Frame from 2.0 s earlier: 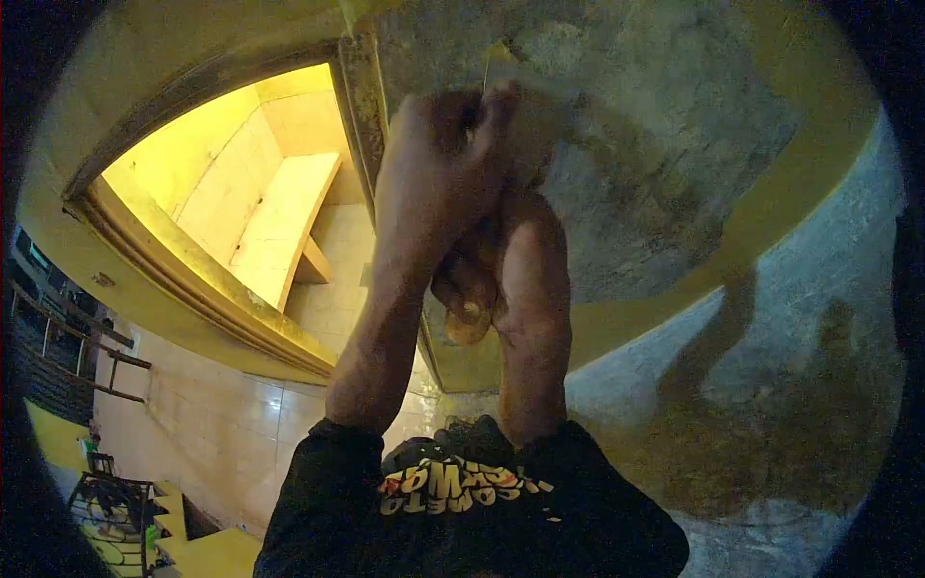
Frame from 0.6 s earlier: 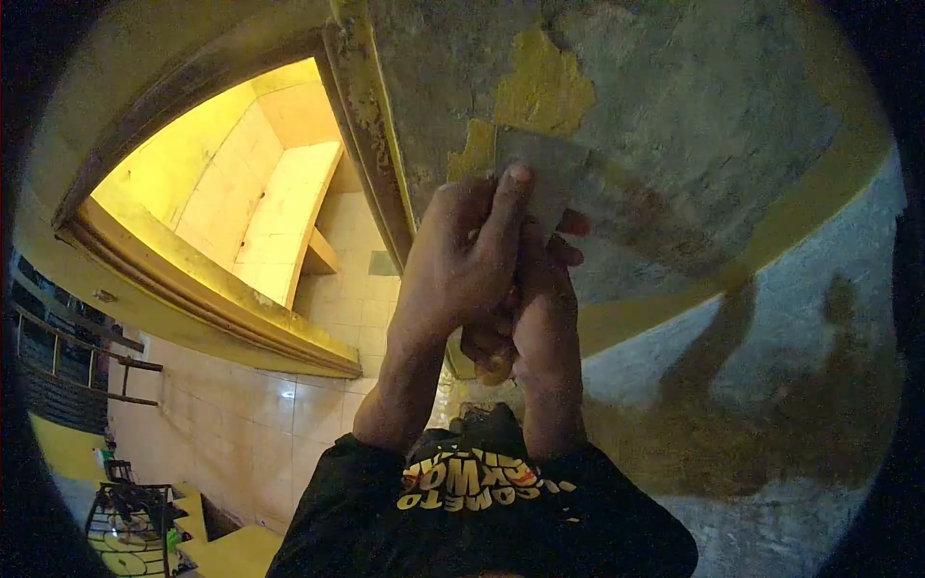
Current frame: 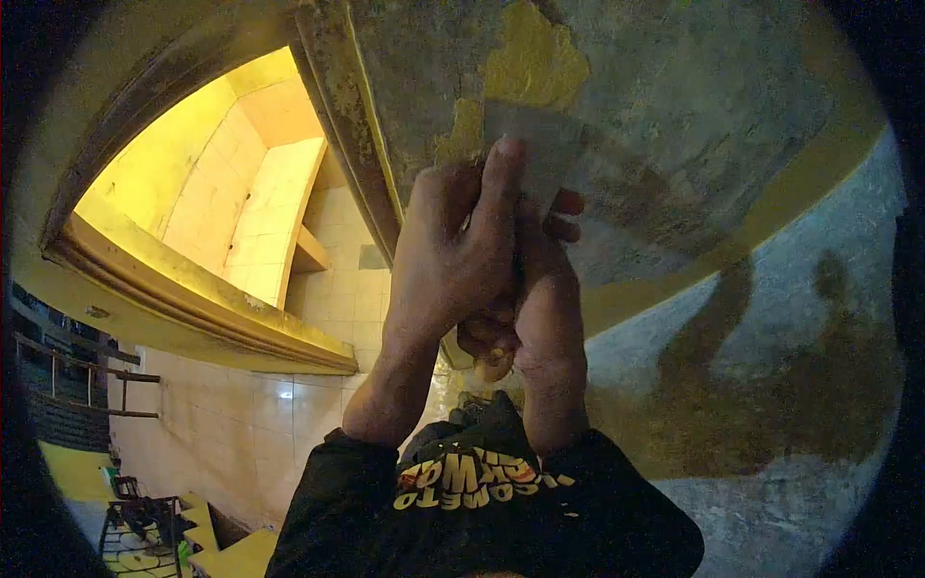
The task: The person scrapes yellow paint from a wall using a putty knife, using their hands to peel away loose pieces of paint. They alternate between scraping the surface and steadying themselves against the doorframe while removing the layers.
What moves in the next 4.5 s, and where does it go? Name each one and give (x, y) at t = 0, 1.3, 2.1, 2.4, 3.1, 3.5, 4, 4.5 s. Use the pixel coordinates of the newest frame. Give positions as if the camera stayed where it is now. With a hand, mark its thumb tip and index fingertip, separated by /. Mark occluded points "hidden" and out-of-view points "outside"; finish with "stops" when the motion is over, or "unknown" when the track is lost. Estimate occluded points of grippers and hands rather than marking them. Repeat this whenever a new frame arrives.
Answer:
putty knife with wooden handle: (520, 220) (519, 229) (507, 209) (504, 207) (510, 209) (516, 216) (558, 209) (568, 210)
left hand: (530, 138)/(547, 183) (510, 141)/(523, 191) (502, 121)/(527, 197) (502, 118)/(517, 191) (508, 121)/(539, 197) (513, 117)/(545, 180) (556, 156)/(571, 202) (347, 255)/(358, 273)
right hand: (533, 204)/(482, 217) (527, 210)/(481, 229) (518, 196)/(466, 215) (512, 193)/(468, 208) (512, 217)/(461, 237) (522, 204)/(475, 224) (572, 197)/(527, 241) (578, 187)/(539, 259)

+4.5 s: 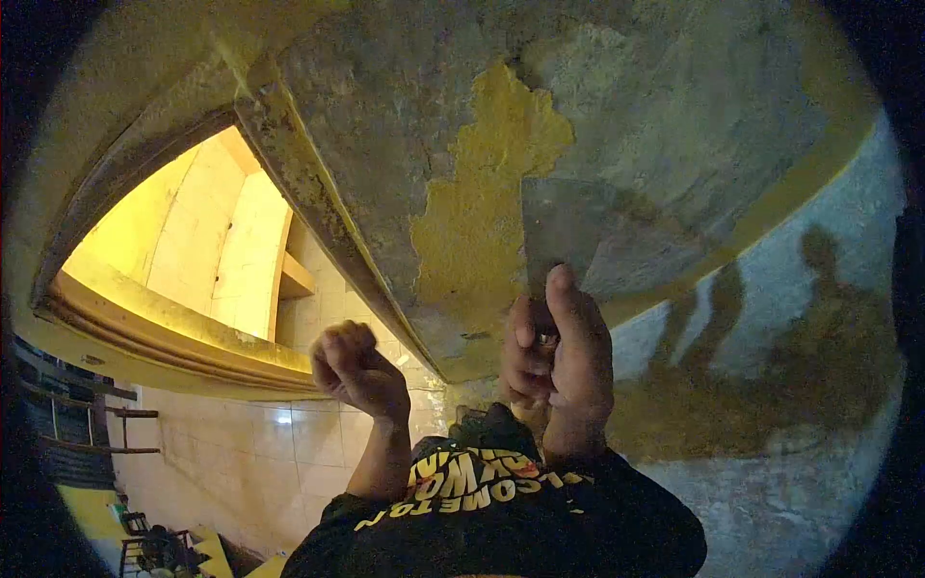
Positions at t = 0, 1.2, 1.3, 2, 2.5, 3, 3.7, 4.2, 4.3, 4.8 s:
putty knife with wooden handle: (554, 286) (550, 280) (554, 280) (580, 268) (601, 268) (769, 247) (751, 232) (766, 253) (788, 267) (714, 255)
left hand: (335, 331)/(347, 345) (533, 225)/(587, 263) (539, 222)/(591, 267) (561, 183)/(622, 231) (535, 214)/(609, 196) (574, 360)/(582, 340) (370, 326)/(382, 304) stops
right hand: (563, 262)/(526, 337) (573, 242)/(528, 289) (571, 259)/(527, 306) (587, 259)/(565, 276) (698, 365)/(675, 276) unknown

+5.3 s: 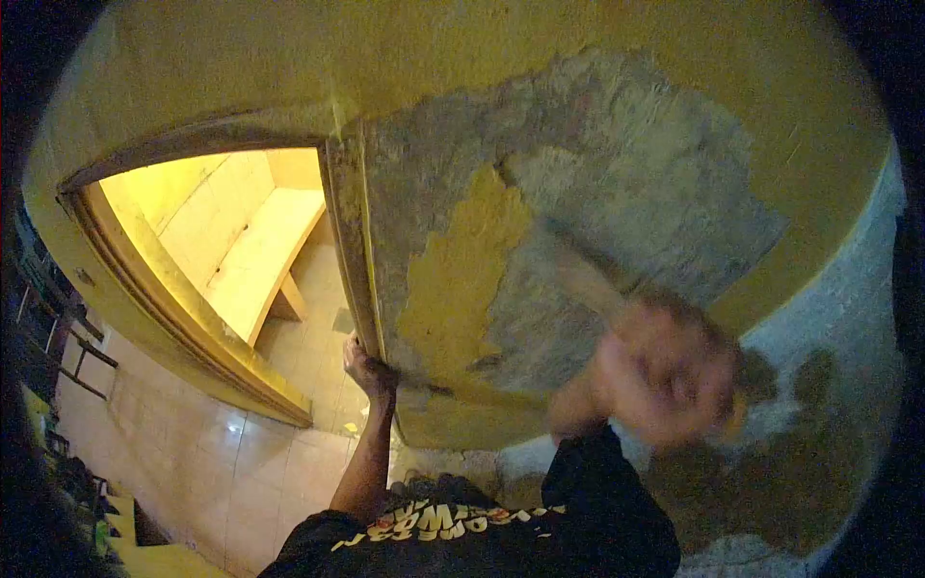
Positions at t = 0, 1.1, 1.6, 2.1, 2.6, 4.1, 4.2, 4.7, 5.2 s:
putty knife with wooden handle: (614, 306) (622, 299) (617, 266) (623, 223) (623, 228) (659, 221) (673, 233) (711, 327) (643, 298)
right hand: (730, 388)/(685, 393) (746, 352)/(695, 368) (750, 359)/(696, 365) (793, 349)/(724, 349) (814, 306)/(745, 325) (799, 194)/(765, 248) (801, 212)/(766, 266) (812, 383)/(767, 396) (771, 396)/(725, 408)

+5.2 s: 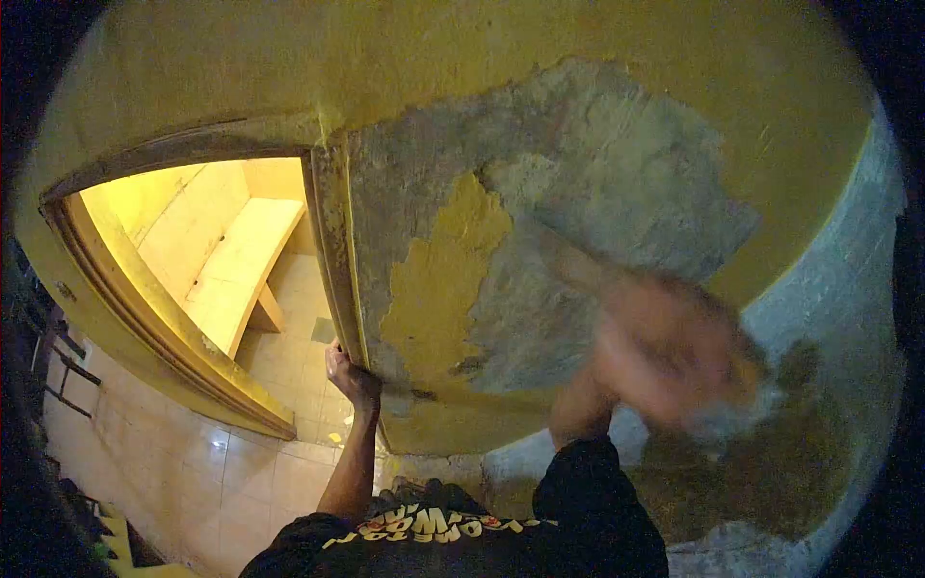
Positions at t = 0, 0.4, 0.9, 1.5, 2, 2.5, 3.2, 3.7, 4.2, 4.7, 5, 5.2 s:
putty knife with wooden handle: (622, 293) (613, 302) (570, 328) (382, 365) (317, 379) (301, 224) (356, 221) (380, 214) (330, 216) (420, 329) (446, 389) (418, 387)
left hand: (339, 352)/(349, 344) (340, 351)/(349, 345) (340, 356)/(351, 346) (341, 351)/(337, 347) (322, 376)/(321, 362) (129, 282)/(219, 293) (135, 347)/(235, 339) (165, 326)/(220, 330) (163, 371)/(219, 332) (337, 488)/(381, 426) (473, 471)/(475, 444) (432, 462)/(450, 446)
right hand: (749, 376)/(706, 390) (724, 396)/(680, 404) (718, 432)/(654, 414) (390, 336)/(376, 311) (342, 447)/(348, 383) (618, 310)/(649, 277) unknown

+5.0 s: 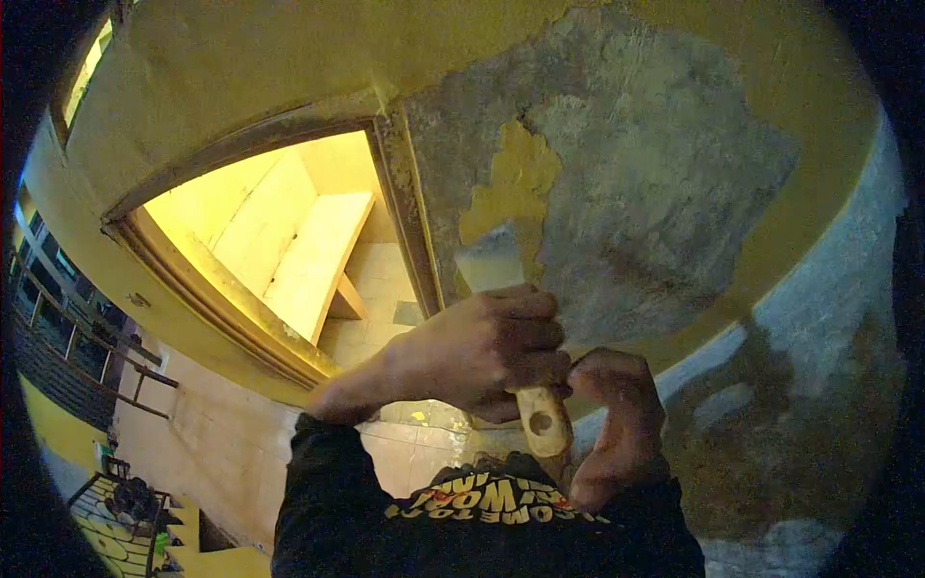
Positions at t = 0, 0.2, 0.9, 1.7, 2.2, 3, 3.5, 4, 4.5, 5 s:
putty knife with wooden handle: (510, 318) (485, 321) (456, 346) (578, 324) (574, 324) (569, 322) (567, 328) (574, 335) (566, 322) (578, 320)
left hand: (537, 402)/(539, 372) (499, 399)/(516, 381) (406, 339)/(386, 275) (393, 287)/(385, 272) (410, 285)/(421, 287) (406, 283)/(423, 284) (411, 287)/(422, 289) (415, 285)/(423, 285) stops
right hand: (559, 468)/(586, 377) (512, 400)/(520, 360) (459, 384)/(452, 350) (564, 319)/(569, 342) (558, 320)/(565, 345) (556, 316)/(560, 353) (555, 321)/(556, 362) (548, 344)/(560, 357) (556, 316)/(557, 356) (554, 329)/(562, 363)

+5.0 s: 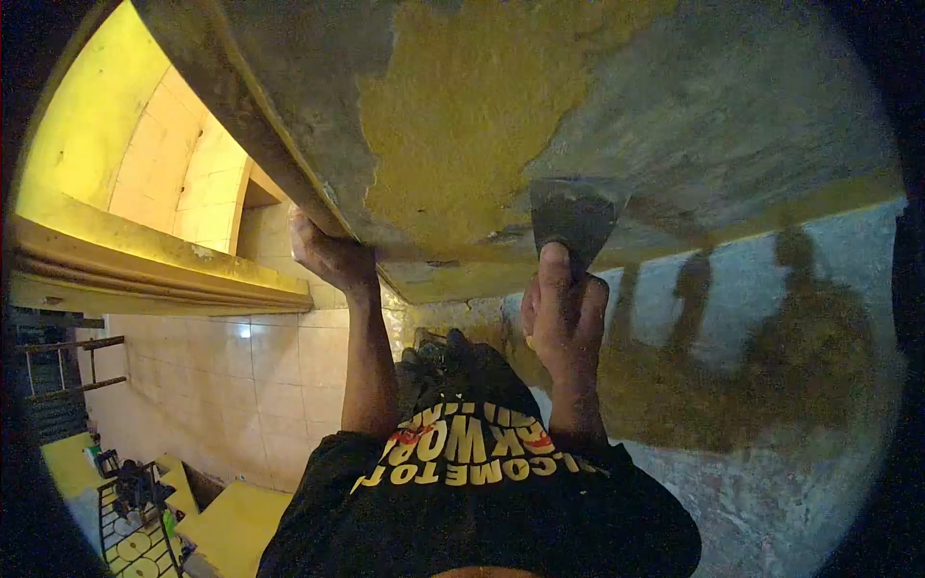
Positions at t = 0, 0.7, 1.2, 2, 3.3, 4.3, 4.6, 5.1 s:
putty knife with wooden handle: (567, 257) (563, 260) (560, 262) (575, 249) (574, 263) (628, 256) (611, 235) (611, 239)
left hand: (314, 206)/(326, 204) (316, 208)/(324, 202) (310, 212)/(322, 198) (324, 208)/(322, 206) (304, 221)/(318, 200) stops

